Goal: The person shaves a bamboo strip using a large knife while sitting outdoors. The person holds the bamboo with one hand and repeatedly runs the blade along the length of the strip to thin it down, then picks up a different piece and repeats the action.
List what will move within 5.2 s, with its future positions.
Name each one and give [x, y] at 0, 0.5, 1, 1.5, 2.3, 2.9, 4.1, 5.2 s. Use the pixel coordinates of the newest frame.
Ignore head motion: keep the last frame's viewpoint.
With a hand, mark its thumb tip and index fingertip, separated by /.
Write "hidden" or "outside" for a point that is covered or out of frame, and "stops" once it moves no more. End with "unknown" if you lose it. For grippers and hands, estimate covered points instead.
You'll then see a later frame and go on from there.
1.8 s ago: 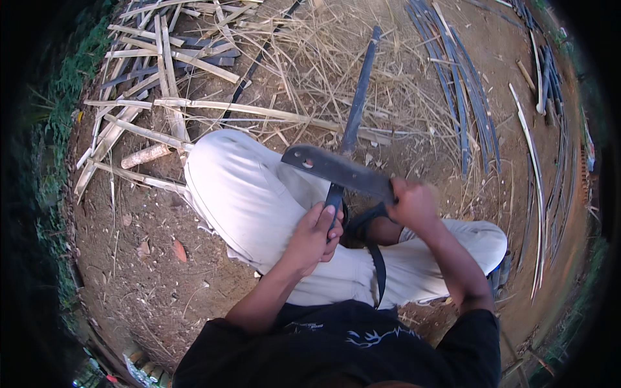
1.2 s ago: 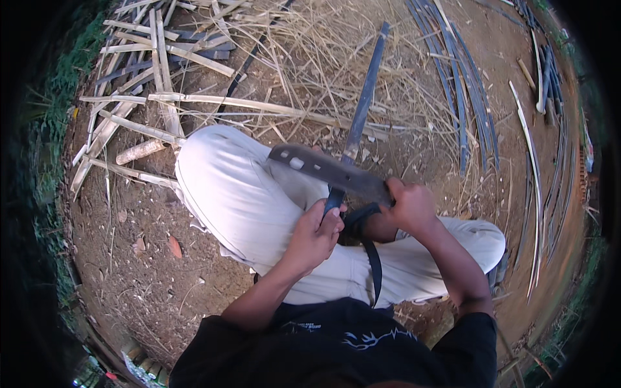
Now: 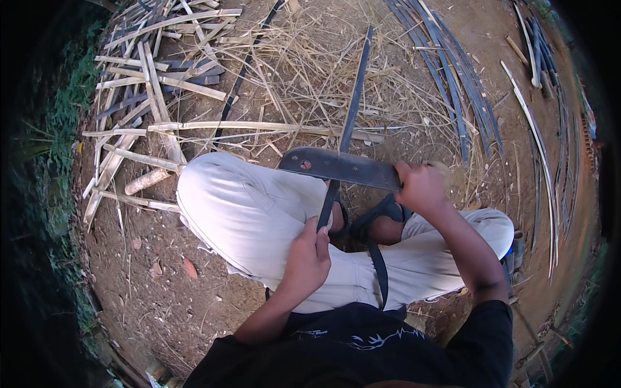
large knife with wooden handle: [361, 172] [342, 197] [345, 209] [389, 107] [386, 97] [381, 86] [376, 116] [394, 80]
long bamboo strip with dark outer skin: [345, 144] [347, 153] [348, 154] [343, 165] [332, 152] [327, 145] [334, 153] [322, 158]
left hand: [325, 230]/[326, 224] [320, 255]/[321, 245] [321, 260]/[320, 248] [298, 288]/[299, 278] [290, 304]/[281, 299] [287, 293]/[285, 300] [281, 294]/[291, 317] [266, 296]/[277, 318]
right hand: [399, 187]/[404, 179] [387, 200]/[393, 188] [388, 190]/[397, 179] [410, 133]/[416, 128] [405, 110]/[404, 107] [403, 96]/[402, 94] [397, 139]/[402, 131] [407, 98]/[409, 98]

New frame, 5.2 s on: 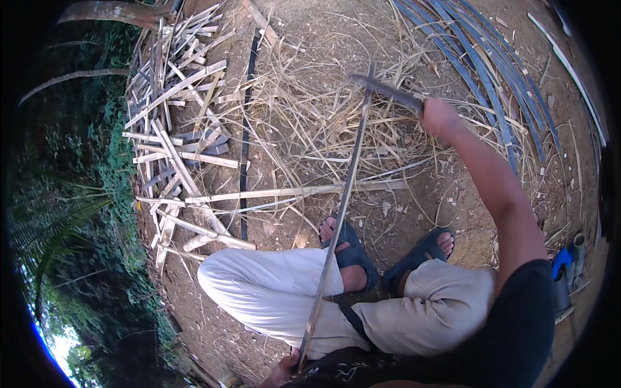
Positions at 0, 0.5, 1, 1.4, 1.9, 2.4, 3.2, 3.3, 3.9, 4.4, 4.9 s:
large knife with wooden handle: [402, 98] [390, 118] [405, 99] [384, 118] [380, 119] [402, 98] [403, 81] [394, 86] [389, 99] [379, 100] [400, 80]
long bamboo strip with dark outer skin: [342, 213] [340, 206] [338, 204] [337, 206] [333, 206] [334, 200] [331, 202] [329, 210] [334, 202] [331, 207] [331, 201]
left hand: [291, 350]/[300, 366] [285, 343]/[296, 362] [283, 341]/[295, 360] [282, 341]/[293, 361] [285, 340]/[296, 360] [284, 340]/[296, 360] [283, 337]/[294, 358] [282, 336]/[294, 357] [284, 336]/[296, 356] [286, 344]/[299, 363] [277, 342]/[291, 363]
right hand: [423, 118]/[427, 116] [418, 128]/[418, 120] [423, 118]/[425, 116] [411, 130]/[412, 126] [407, 124]/[408, 119] [424, 112]/[424, 109] [416, 96]/[416, 92] [409, 103]/[410, 98] [407, 118]/[409, 115] [402, 105]/[402, 103] [409, 92]/[409, 90]

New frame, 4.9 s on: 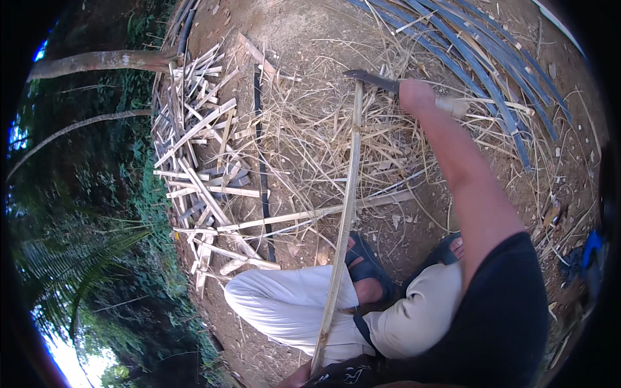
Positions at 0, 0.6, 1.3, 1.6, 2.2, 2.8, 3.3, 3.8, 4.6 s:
large knife with wooden handle: [396, 88] [425, 133] [421, 166] [421, 166] [421, 166] [434, 147] [424, 136] [321, 226] [347, 192]
long bamboo strip with dark outer skin: [346, 218] [332, 212] [360, 119] [310, 147] [235, 256] [255, 287] [263, 288] [264, 285] [267, 279]
left hand: [299, 351]/[311, 370] [287, 358]/[294, 378] [391, 259]/[395, 257] [226, 223]/[241, 210] [150, 334]/[167, 327] [193, 373]/[212, 350] [204, 370]/[224, 349] stops
right hand: [406, 100]/[407, 97] [436, 150]/[444, 142] [367, 154]/[364, 174] [358, 174]/[371, 198] [419, 141]/[430, 127] [457, 170]/[464, 151] [455, 155]/[462, 136] [375, 224]/[382, 203] [406, 178]/[400, 169]

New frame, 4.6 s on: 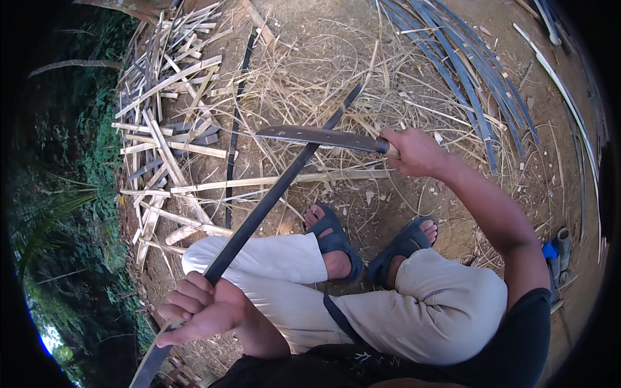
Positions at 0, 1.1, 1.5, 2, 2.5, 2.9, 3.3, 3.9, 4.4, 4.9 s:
large knife with wooden handle: [351, 142] [405, 127] [400, 134] [400, 133] [332, 165] [384, 112] [382, 111] [379, 105] [402, 92] [384, 119]
long bamboo strip with dark outer skin: [250, 225] [249, 209] [244, 211] [244, 209] [238, 208] [245, 209] [249, 206] [246, 205] [240, 202] [240, 201]
left hand: [159, 344]/[186, 314] [145, 333]/[173, 303] [143, 328]/[171, 300] [143, 323]/[170, 299] [144, 313]/[166, 287] [154, 316]/[175, 291] [147, 322]/[174, 296] [141, 322]/[170, 296] [147, 315]/[168, 283] [158, 308]/[170, 277]
right hand: [397, 149]/[392, 141] [420, 150]/[406, 147] [409, 161]/[400, 159] [403, 163]/[398, 152] [365, 194]/[362, 167] [394, 140]/[395, 130] [394, 136]/[392, 123] [404, 117]/[402, 107] [413, 109]/[414, 96] [397, 145]/[400, 134]

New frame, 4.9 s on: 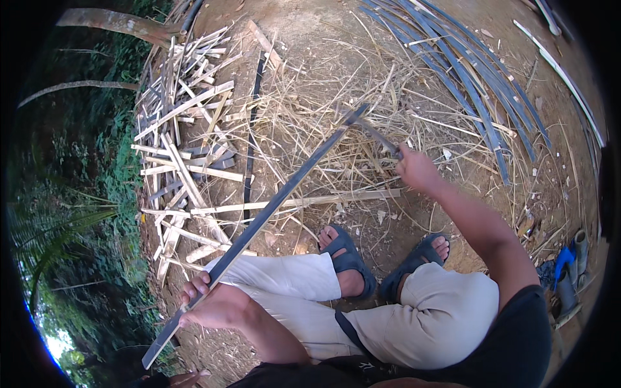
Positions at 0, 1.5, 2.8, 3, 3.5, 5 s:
large knife with wooden handle: [385, 143] [395, 124] [423, 190] [423, 190] [423, 190] [465, 167]
long bamboo strip with dark outer skin: [251, 230] [228, 229] [191, 170] [254, 129] [351, 169] [348, 190]
left hand: [177, 324]/[189, 298] [149, 314]/[164, 298] [105, 170]/[134, 127] [199, 164]/[243, 165] [355, 257]/[375, 263] [351, 271]/[362, 284]
right hand: [401, 166]/[404, 155] [412, 145]/[418, 134] [347, 216]/[359, 230] [321, 196]/[328, 215] [353, 178]/[346, 195] [475, 172]/[484, 175]

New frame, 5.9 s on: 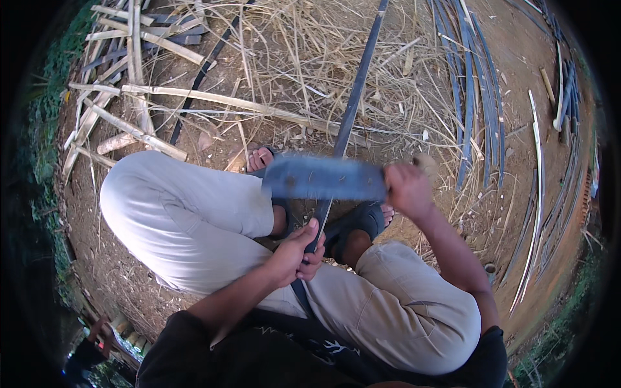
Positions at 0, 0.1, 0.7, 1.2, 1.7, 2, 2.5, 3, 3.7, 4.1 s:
large knife with wooden handle: [351, 181] [373, 142] [320, 204] [328, 208] [339, 167] [398, 77] [402, 63] [404, 67] [377, 118] [349, 185]
long bamboo strip with dark outer skin: [344, 131] [340, 145] [331, 145] [331, 155] [322, 148] [318, 152] [318, 149] [322, 147] [321, 158] [325, 150]
left hand: [312, 221]/[318, 245] [310, 224]/[315, 251] [278, 253]/[282, 283] [275, 267]/[280, 292] [248, 279]/[254, 304] [243, 281]/[248, 306] [242, 285]/[245, 310] [247, 292]/[247, 306] [242, 296]/[233, 293] [243, 295]/[232, 290]
right hand: [387, 188]/[390, 173] [396, 178]/[400, 163] [373, 194]/[374, 184] [383, 191]/[379, 182] [381, 154]/[385, 147] [410, 103]/[418, 100] [409, 89]/[417, 90] [415, 89]/[421, 85] [402, 149]/[408, 139] [377, 193]/[381, 178]

